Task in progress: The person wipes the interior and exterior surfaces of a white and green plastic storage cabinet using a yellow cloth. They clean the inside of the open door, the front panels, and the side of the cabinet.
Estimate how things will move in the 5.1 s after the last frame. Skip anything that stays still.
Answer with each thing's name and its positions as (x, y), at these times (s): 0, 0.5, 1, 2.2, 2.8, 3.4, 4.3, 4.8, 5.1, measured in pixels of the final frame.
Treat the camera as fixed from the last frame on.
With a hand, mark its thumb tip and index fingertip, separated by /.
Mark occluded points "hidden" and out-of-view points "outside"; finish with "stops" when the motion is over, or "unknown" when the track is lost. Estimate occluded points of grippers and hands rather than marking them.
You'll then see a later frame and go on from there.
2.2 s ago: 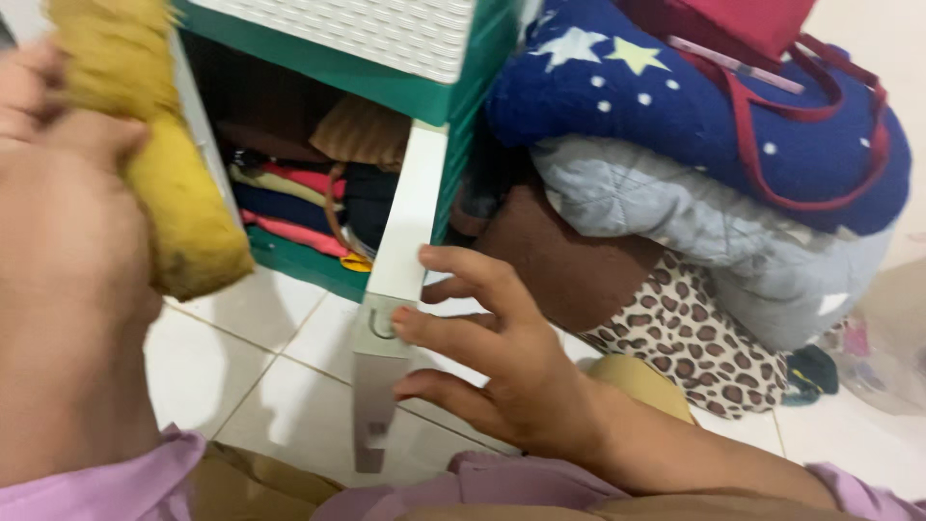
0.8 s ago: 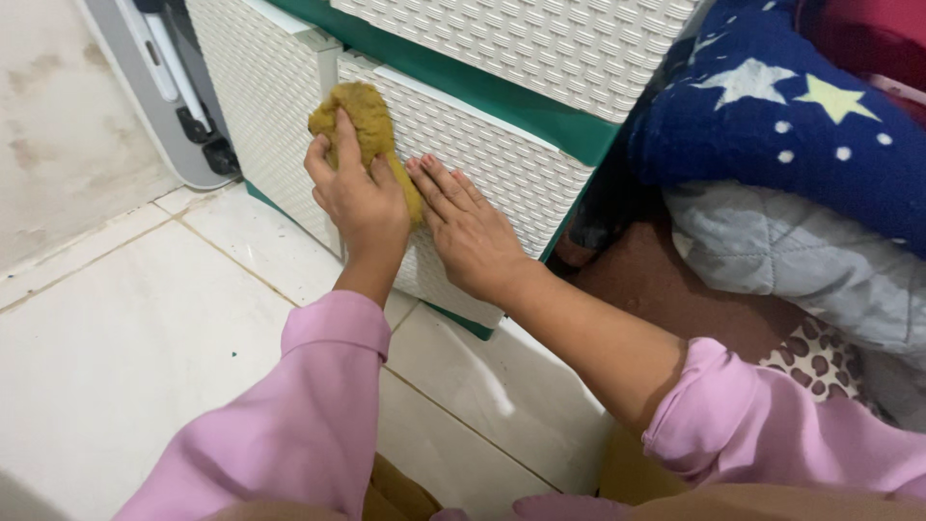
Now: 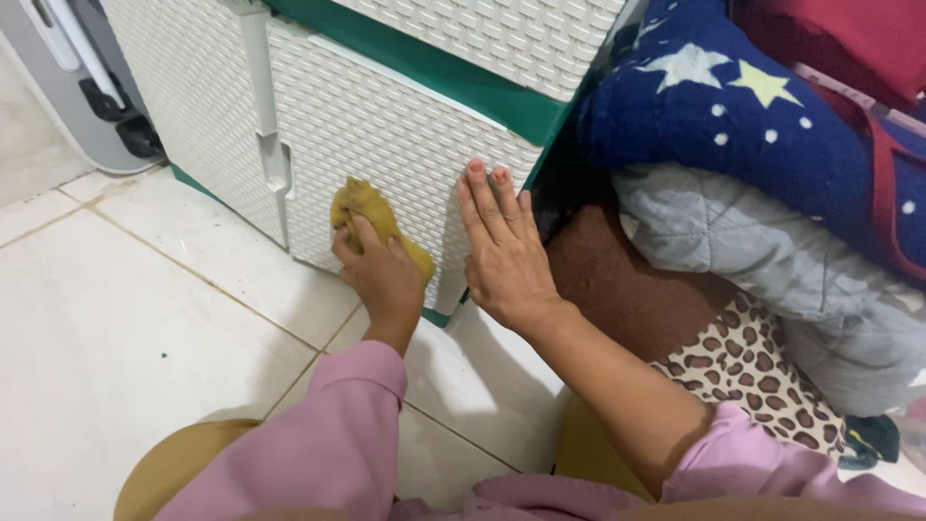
yellow cloth: (376, 226) (430, 158) (341, 216) (393, 211) (514, 355) (533, 247) (522, 279) (538, 243) (515, 323)
left hand: (395, 239)/(355, 213) (433, 192)/(421, 142) (345, 218)/(302, 213) (400, 221)/(353, 191) (497, 333)/(506, 305) (483, 290)/(436, 225) (470, 297)/(438, 225) (467, 299)/(437, 231) (473, 294)/(445, 241)
right hand: (482, 255)/(465, 180) (501, 295)/(498, 216) (504, 302)/(495, 228) (512, 360)/(521, 282) (509, 346)/(523, 296) (535, 252)/(553, 233) (527, 275)/(538, 253) (537, 252)/(559, 226) (516, 309)/(523, 297)

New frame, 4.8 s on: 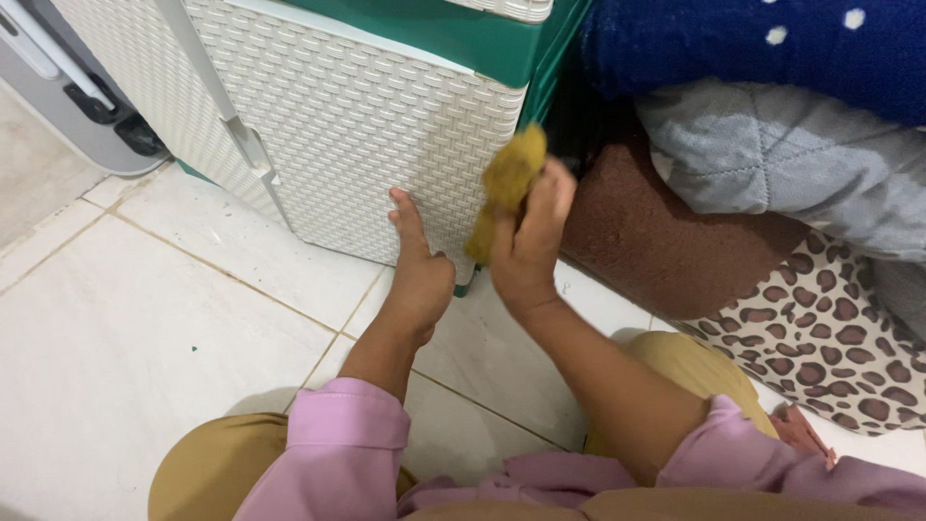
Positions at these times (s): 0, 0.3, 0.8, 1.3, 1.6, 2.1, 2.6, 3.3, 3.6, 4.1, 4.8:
yellow cloth: (505, 188) (496, 285) (343, 188) (316, 154) (282, 199) (296, 231) (321, 205) (341, 268) (352, 212) (389, 85) (349, 57)
left hand: (437, 266)/(393, 194) (440, 260)/(405, 204) (358, 176)/(262, 161) (308, 147)/(264, 140) (258, 186)/(246, 181) (306, 231)/(277, 246) (332, 211)/(280, 210) (350, 266)/(310, 284) (361, 210)/(308, 207) (395, 139)/(370, 83) (382, 89)/(315, 31)
right hand: (507, 199)/(526, 163) (495, 269)/(501, 254) (453, 202)/(398, 144) (439, 199)/(382, 166) (436, 201)/(392, 187) (437, 241)/(398, 222) (452, 278)/(411, 253) (460, 287)/(419, 255) (454, 256)/(414, 208) (459, 147)/(532, 38) (464, 147)/(542, 44)

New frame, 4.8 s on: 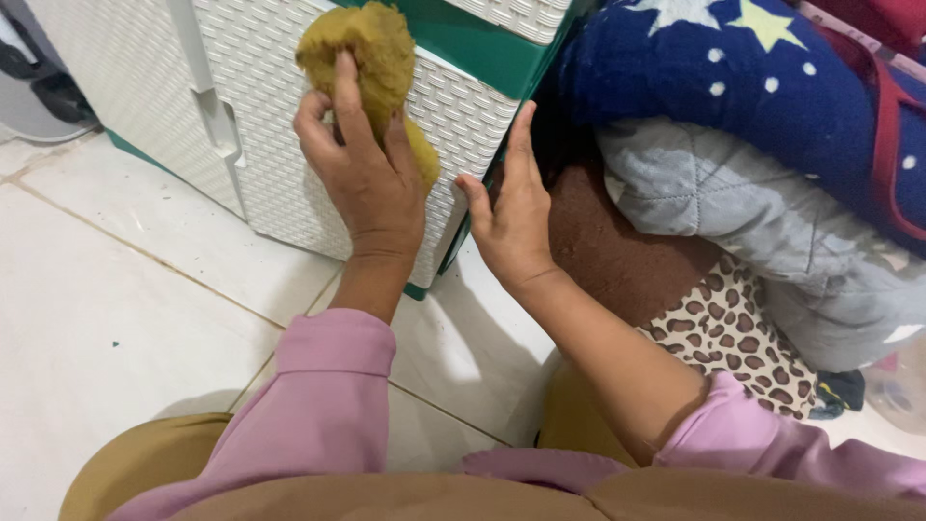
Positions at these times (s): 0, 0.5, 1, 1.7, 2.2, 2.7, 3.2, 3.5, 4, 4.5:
yellow cloth: (370, 87) (401, 246) (428, 198) (333, 148) (282, 211) (258, 179) (227, 159) (229, 169) (233, 171) (235, 180)
left hand: (394, 117)/(345, 62) (405, 266)/(390, 227) (428, 230)/(428, 198) (355, 186)/(322, 140) (275, 201)/(242, 196) (274, 192)/(241, 173) (253, 184)/(229, 147) (246, 192)/(229, 162) (250, 178)/(212, 135) (246, 188)/(223, 149)
right hand: (462, 176)/(538, 101) (465, 176)/(543, 108) (474, 178)/(540, 108) (462, 179)/(537, 115) (462, 181)/(533, 117) (462, 178)/(532, 114) (455, 180)/(528, 117) (463, 180)/(532, 114) stops

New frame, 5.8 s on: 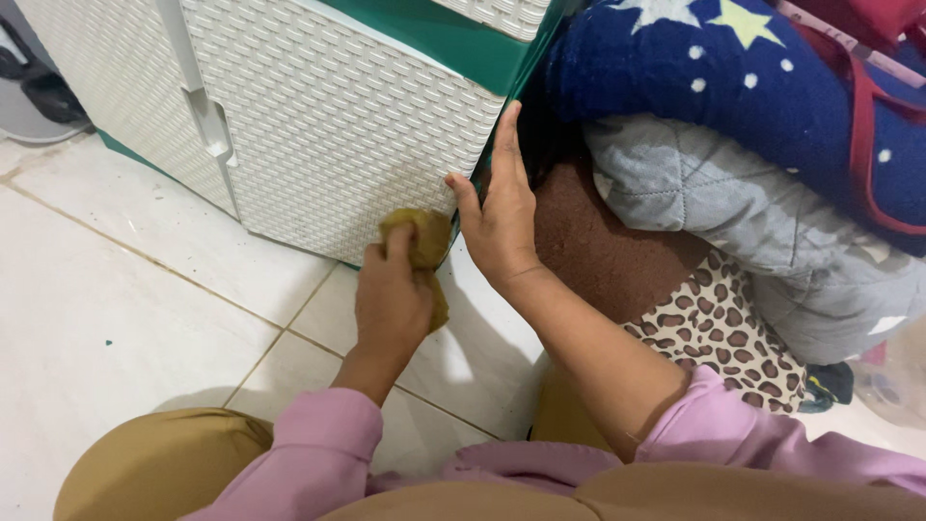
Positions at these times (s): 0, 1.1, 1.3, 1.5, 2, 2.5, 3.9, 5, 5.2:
yellow cloth: (420, 255) (392, 214) (381, 218) (308, 138) (343, 247) (337, 170) (571, 235) (218, 200) (238, 198)
left hand: (417, 271)/(403, 223) (308, 231)/(325, 227) (300, 252)/(306, 242) (297, 261)/(297, 250) (296, 264)/(295, 259) (296, 265)/(296, 265) (391, 262)/(392, 238) (238, 398)/(181, 368) (234, 402)/(179, 373)
right hand: (451, 176)/(522, 101) (407, 242)/(375, 231) (397, 236)/(361, 227) (353, 173)/(307, 150) (364, 264)/(325, 260) (344, 195)/(310, 191) (625, 192)/(550, 180) (212, 214)/(189, 178) (218, 205)/(206, 168)

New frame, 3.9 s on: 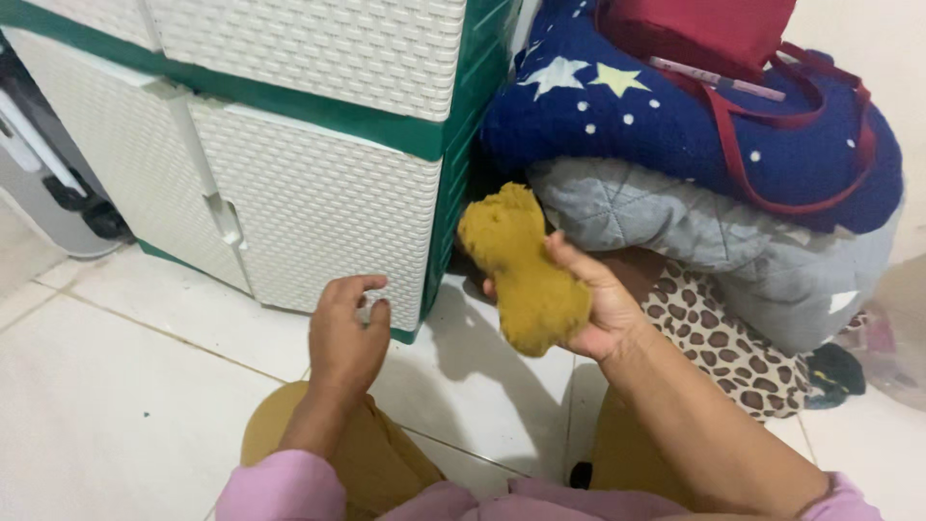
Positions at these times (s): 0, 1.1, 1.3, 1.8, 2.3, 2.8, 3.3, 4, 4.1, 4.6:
yellow cloth: (524, 269) (212, 263) (230, 259) (234, 193) outside outside outside (518, 47) (476, 8) outside
left hand: (376, 305)/(376, 284) (244, 445)/(188, 422) (239, 449)/(186, 428) (165, 170)/(170, 167) outside outside outside (518, 72)/(518, 25) (482, 29)/outside outside
right hand: (559, 234)/(503, 225) (208, 277)/(183, 246) (212, 268)/(197, 235) (244, 189)/(222, 170) (515, 42)/outside (633, 14)/outside (577, 29)/outside (575, 29)/outside (572, 32)/outside (565, 52)/outside

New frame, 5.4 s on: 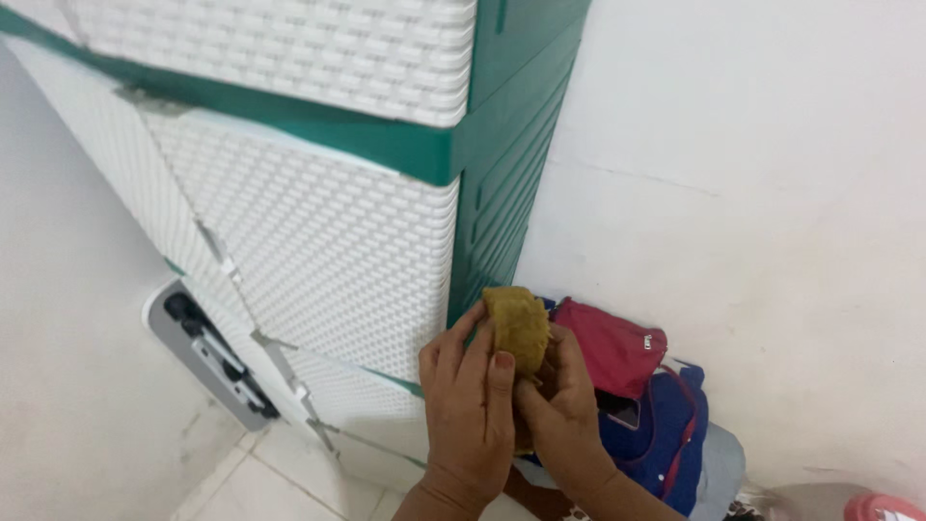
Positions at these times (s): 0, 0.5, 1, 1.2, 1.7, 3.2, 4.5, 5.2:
yellow cloth: (517, 344) (536, 155) (623, 48) (578, 82) (640, 3) (610, 121) (616, 157) (593, 203)
left hand: (499, 358)/(492, 315) (553, 215)/(507, 148) (582, 141)/(553, 71) (590, 133)/(564, 62) (571, 127)/(559, 62) (565, 132)/(555, 68) (581, 136)/(546, 79) (580, 137)/(544, 77)
right hand: (513, 373)/(527, 327) (531, 194)/(562, 139) (615, 67)/(636, 35) (588, 115)/(602, 88) (627, 37)/(646, 1) (605, 124)/(613, 118) (615, 159)/(618, 142) (598, 207)/(601, 188)

